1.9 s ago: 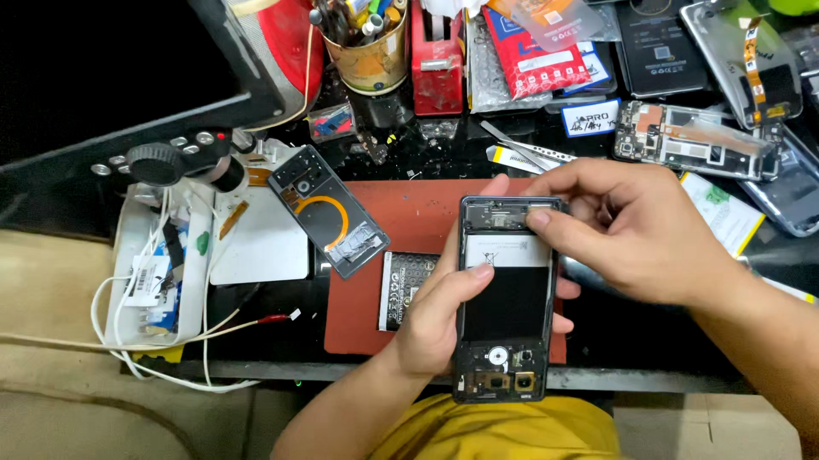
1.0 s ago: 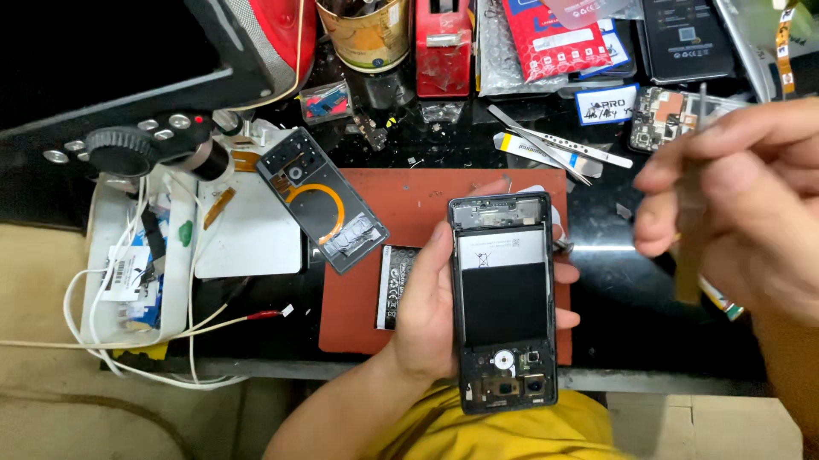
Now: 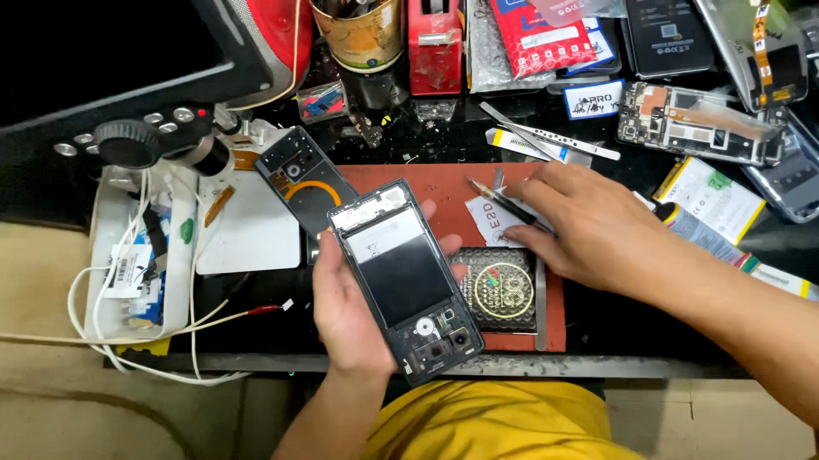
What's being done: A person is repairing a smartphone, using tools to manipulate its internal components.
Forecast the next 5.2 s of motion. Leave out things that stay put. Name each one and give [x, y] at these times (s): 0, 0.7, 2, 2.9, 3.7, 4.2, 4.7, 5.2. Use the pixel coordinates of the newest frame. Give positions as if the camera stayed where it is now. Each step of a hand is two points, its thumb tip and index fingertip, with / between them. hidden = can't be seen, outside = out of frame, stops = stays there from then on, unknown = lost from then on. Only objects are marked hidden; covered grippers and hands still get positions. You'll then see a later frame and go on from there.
opened smartphone without back cover: [404, 282] [422, 287] [426, 288] [435, 284] [446, 288] [431, 266] [450, 281] [480, 310]
plain steel tweezers: [541, 304] [541, 304] [541, 304] [541, 304] [541, 304] [541, 304] [548, 304] [647, 224]
small dark-handled brush: [512, 208] [466, 221] [457, 224] [465, 217] [486, 229] [560, 199] [547, 199] [547, 199]
left hand: [328, 236]/[405, 202] [351, 243]/[443, 214] [355, 240]/[448, 213] [385, 243]/[429, 212] [419, 244]/[436, 214] [413, 234]/[440, 192] [422, 236]/[481, 206] [466, 263]/[473, 194]
right hand: [511, 236]/[508, 195] [497, 224]/[470, 209] [498, 228]/[472, 213] [505, 212]/[477, 157] [506, 228]/[461, 174] [572, 220]/[556, 194] [581, 297]/[555, 283] [598, 241]/[604, 223]

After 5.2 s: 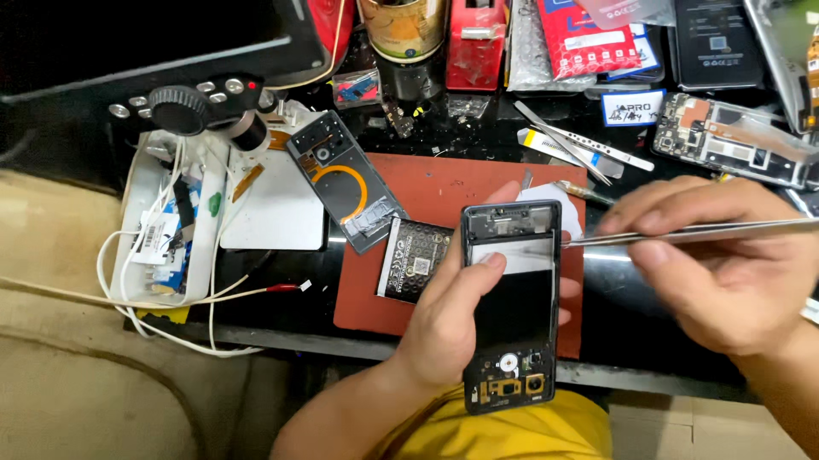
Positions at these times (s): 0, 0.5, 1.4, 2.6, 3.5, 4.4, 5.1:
opened smartphone without back cover: [511, 307] [525, 323] [529, 335] [528, 340] [511, 347] [581, 272] [442, 196]
plain steel tweezers: [697, 234] [627, 236] [660, 285] [643, 272] [711, 186] [608, 246] [608, 246]
small dark-handled brush: [589, 194] [589, 194] [589, 194] [589, 194] [589, 194] hidden [606, 194]
left hand: [502, 258]/[511, 190] [522, 276]/[537, 202] [516, 278]/[531, 202] [511, 289]/[535, 223] [497, 298]/[514, 212] [434, 201]/[527, 257] [435, 205]/[396, 165]
right hand: [640, 248]/[648, 230] [561, 249]/[561, 239] [584, 282]/[586, 273] [569, 274]/[568, 259] [669, 201]/[652, 233] [654, 201]/[645, 210] [611, 212]/[604, 176]

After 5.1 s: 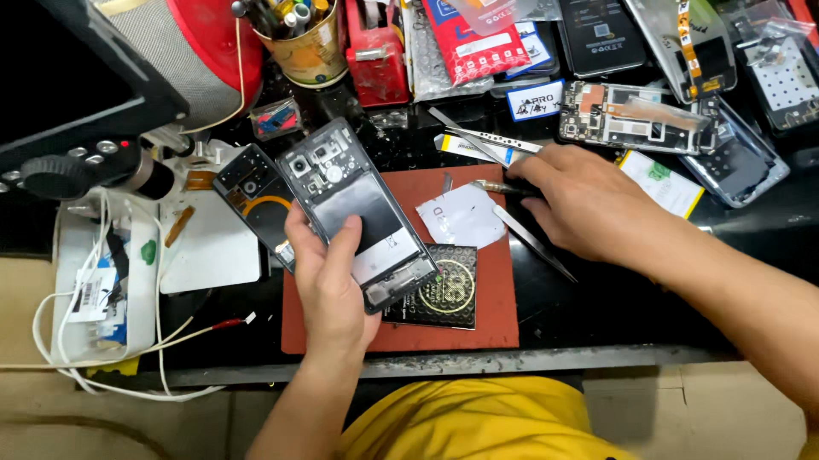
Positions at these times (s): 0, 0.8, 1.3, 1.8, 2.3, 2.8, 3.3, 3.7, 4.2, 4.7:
opened smartphone without back cover: [357, 215] [297, 209] [332, 212] [385, 231] [397, 224] [393, 197] [430, 180] [414, 180] [414, 187] [416, 191]
small dark-handled brush: [512, 189] [406, 204] [432, 212] [422, 241] [479, 171] [503, 191] [496, 210] [486, 217] [490, 222] [477, 229]
left hand: [347, 225]/[309, 191] [282, 231]/[249, 192] [330, 231]/[307, 191] [393, 249]/[400, 248] [414, 241]/[419, 217] [400, 211]/[410, 181] [442, 201]/[448, 193] [429, 203]/[434, 202] [427, 212]/[436, 202] [420, 211]/[425, 210]
right hand: [528, 204]/[516, 171] [438, 219]/[413, 207] [474, 206]/[454, 199] [465, 236]/[445, 222] [521, 181]/[509, 158] [527, 197]/[512, 174] [512, 216]/[497, 196] [496, 222]/[489, 202] [507, 221]/[498, 204] [499, 222]/[483, 209]

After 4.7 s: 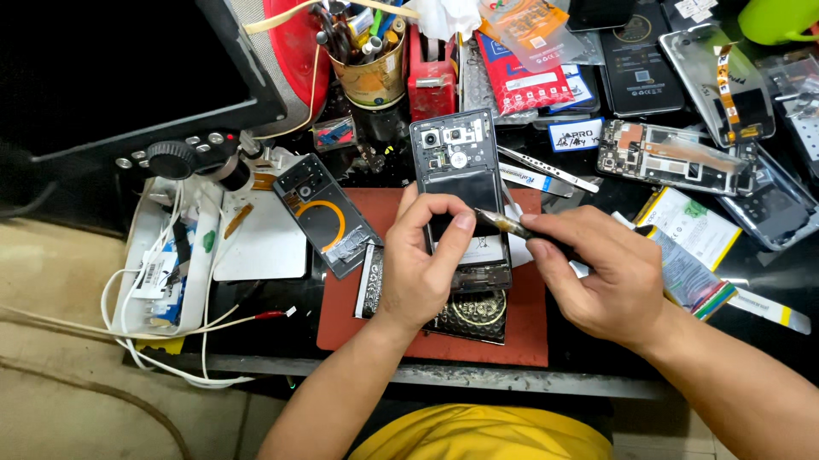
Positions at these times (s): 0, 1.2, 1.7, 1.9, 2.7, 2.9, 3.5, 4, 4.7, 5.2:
opened smartphone without back cover: [461, 201] [410, 171] [402, 158] [403, 159] [419, 156] [418, 158] [427, 160] [433, 164] [423, 170] [426, 166]
small dark-handled brush: [522, 230] [522, 237] [520, 243] [519, 243] [512, 238] [509, 239] [505, 245] [501, 245] [569, 219] [562, 238]
left hand: [464, 219]/[467, 219] [420, 214]/[408, 153] [422, 221]/[394, 152] [424, 225]/[396, 151] [438, 230]/[420, 158] [436, 230]/[420, 160] [440, 235]/[428, 161] [442, 238]/[435, 169] [393, 208]/[391, 148] [415, 222]/[349, 144]
right hand: [536, 234]/[522, 221] [535, 247]/[528, 241] [523, 246]/[512, 237] [522, 245]/[511, 235] [524, 243]/[511, 210] [510, 251]/[499, 216] [509, 255]/[498, 232] [512, 255]/[508, 230] [570, 229]/[563, 205] [521, 246]/[511, 226]

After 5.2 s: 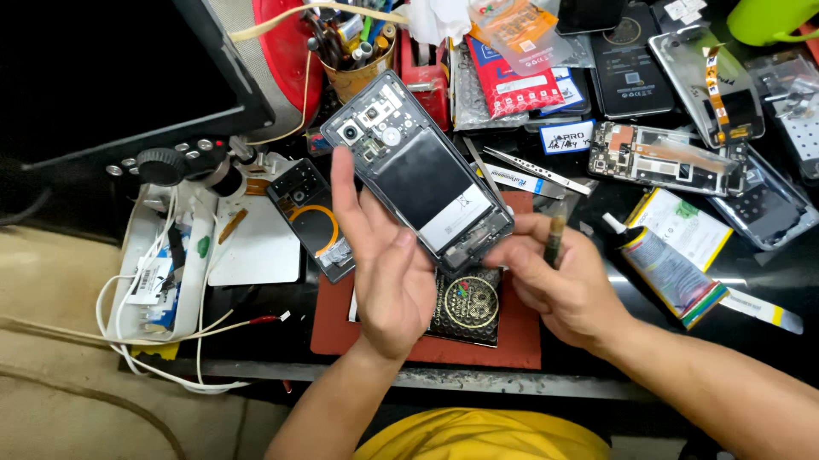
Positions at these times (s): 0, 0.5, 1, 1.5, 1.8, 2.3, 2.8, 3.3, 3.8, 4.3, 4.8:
opened smartphone without back cover: [417, 172] [520, 253] [421, 212] [428, 207] [427, 205] [432, 208] [442, 204] [451, 207] [445, 222] [443, 225] [438, 232]
small dark-handled brush: [554, 243] [633, 103] [504, 144] [454, 153] [455, 152] [460, 152] [487, 167] [499, 157] [490, 156] [485, 156] [528, 142]
black battery with gold print: [453, 304] [453, 304] [453, 304] [453, 304] [453, 304] [453, 304] [453, 304] [453, 304] [453, 304] [467, 317] [469, 306]
left hand: [406, 229]/[340, 152] [351, 230]/[483, 219] [425, 219]/[423, 175] [432, 218]/[426, 179] [432, 218]/[418, 163] [438, 220]/[417, 165] [450, 226]/[429, 163] [453, 224]/[439, 160] [449, 232]/[438, 177] [448, 228]/[446, 188] [439, 227]/[442, 183]
right hand: [514, 251]/[504, 231] [562, 162]/[551, 153] [499, 161]/[482, 108] [469, 165]/[460, 148] [469, 164]/[460, 147] [474, 164]/[460, 141] [488, 196]/[493, 140] [498, 177]/[500, 134] [479, 191]/[491, 121] [480, 190]/[487, 127] [539, 168]/[524, 124]

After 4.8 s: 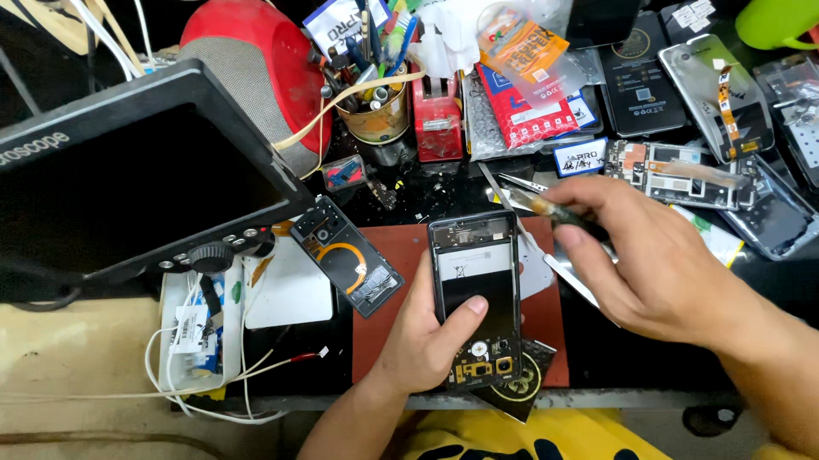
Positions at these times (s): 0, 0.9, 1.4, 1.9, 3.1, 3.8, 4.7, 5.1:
opened smartphone without back cover: [477, 300] [431, 297] [454, 336] [466, 321] [386, 334] [387, 347] [491, 348] [501, 366]
plain steel tweezers: [567, 298] [567, 298] [567, 298] [567, 298] [567, 298] [567, 298] [692, 278] [613, 288]
small dark-handled brush: [561, 213] [512, 274] [545, 316] [534, 363] [436, 277] [445, 287] stops
left hand: [480, 301]/[474, 245] [416, 276]/[401, 232] [450, 307]/[440, 267] [461, 288]/[455, 256] [381, 307]/[371, 272] [380, 319]/[369, 274] [481, 310]/[478, 274] [496, 328]/[494, 286]
right hand: [571, 235]/[553, 190] [512, 288]/[502, 263] [591, 326]/[589, 291] [570, 334]/[543, 313] [447, 283]/[443, 254] [498, 233]/[487, 223] [646, 301]/[671, 271] [553, 288]/[566, 278]

